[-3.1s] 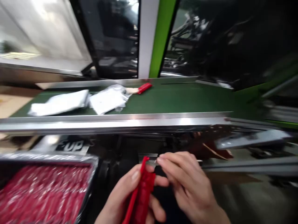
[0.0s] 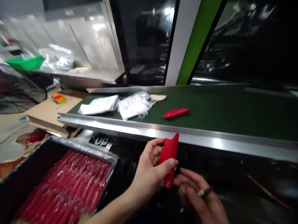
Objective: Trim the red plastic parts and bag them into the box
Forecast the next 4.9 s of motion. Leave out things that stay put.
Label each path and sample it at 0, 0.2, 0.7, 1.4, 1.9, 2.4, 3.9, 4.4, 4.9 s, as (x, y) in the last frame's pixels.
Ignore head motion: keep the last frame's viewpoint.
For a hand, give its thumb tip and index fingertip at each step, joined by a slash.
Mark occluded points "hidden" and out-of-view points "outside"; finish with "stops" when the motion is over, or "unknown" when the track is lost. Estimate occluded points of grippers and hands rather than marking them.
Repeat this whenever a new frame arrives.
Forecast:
red plastic housing: (169, 159) (159, 177) (154, 206) (157, 194) (150, 217) outside outside (139, 216) outside
cream-handled trimming knife: (198, 197) (186, 214) outside outside (191, 215) (181, 206) outside outside (183, 214)
left hand: (176, 155)/(165, 140) (163, 178)/(156, 165) (145, 203)/(146, 195) (148, 189)/(150, 176) (149, 201)/(154, 178) (151, 218)/(156, 192) (146, 212)/(153, 192) (140, 199)/(146, 179) outside/(149, 196)
right hand: (180, 193)/(177, 174) (167, 203)/(170, 186) outside/(160, 215) outside/(165, 205) (184, 222)/(180, 199) (186, 218)/(168, 204) outside outside outside/(165, 212)

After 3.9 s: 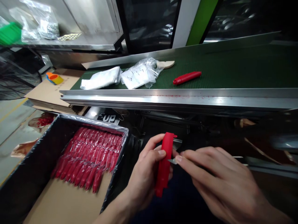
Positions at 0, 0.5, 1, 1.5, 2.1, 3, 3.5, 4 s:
red plastic housing: (164, 164) (159, 155) (162, 168) (163, 172) (162, 180) (168, 183) (168, 193) (164, 197)
cream-handled trimming knife: (191, 164) (189, 175) (203, 146) (205, 146) (205, 151) (213, 158) (222, 155) (220, 155)
left hand: (166, 151)/(169, 139) (159, 143)/(162, 130) (178, 164)/(168, 139) (178, 168)/(168, 142) (168, 168)/(176, 150) (172, 171)/(182, 154) (165, 170)/(191, 165) (162, 170)/(198, 177)
right hand: (195, 172)/(177, 162) (189, 188)/(170, 178) (202, 154)/(187, 144) (200, 153)/(184, 142) (205, 161)/(188, 149) (209, 166)/(192, 154) (216, 162)/(201, 152) (208, 165)/(193, 160)

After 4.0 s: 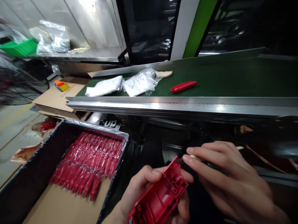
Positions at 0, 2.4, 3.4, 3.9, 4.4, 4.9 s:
red plastic housing: (160, 196) (148, 153) hidden hidden hidden (127, 98)
cream-handled trimming knife: (207, 156) (175, 181) (216, 89) stops
small clear plastic bag: hidden hidden hidden hidden (145, 86) (149, 81)
left hand: (159, 171)/(191, 178) (144, 136)/(153, 129) unknown
right hand: (201, 167)/(186, 161) (177, 193)/(157, 180) (204, 87)/(205, 87) (147, 93)/(148, 92) (145, 89)/(151, 91) (149, 84)/(153, 85)

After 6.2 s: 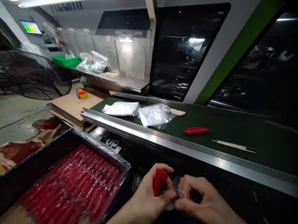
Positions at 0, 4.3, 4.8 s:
red plastic housing: (160, 180) outside hidden
small clear plastic bag: (176, 189) outside hidden
left hand: (177, 194)/(172, 173) outside unknown

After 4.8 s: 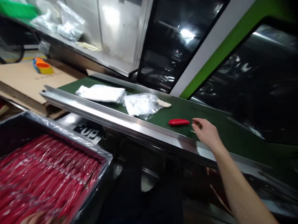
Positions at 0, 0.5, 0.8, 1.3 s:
red plastic housing: (179, 123) (188, 127) (183, 181) (189, 197)
right hand: (191, 123)/(192, 121) (208, 142)/(204, 138) (213, 192)/(213, 186) (216, 205)/(214, 201)

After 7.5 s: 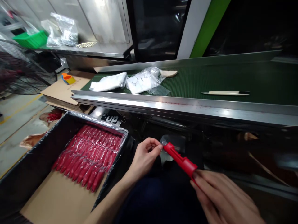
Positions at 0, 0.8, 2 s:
red plastic housing: (181, 161) (167, 152) (94, 178)
small clear plastic bag: (165, 143) (152, 139) (94, 178)
left hand: (163, 145)/(161, 148) (159, 154)/(163, 155) (96, 182)/(96, 179)
right hand: (201, 189)/(192, 184) (183, 172)/(177, 165) unknown

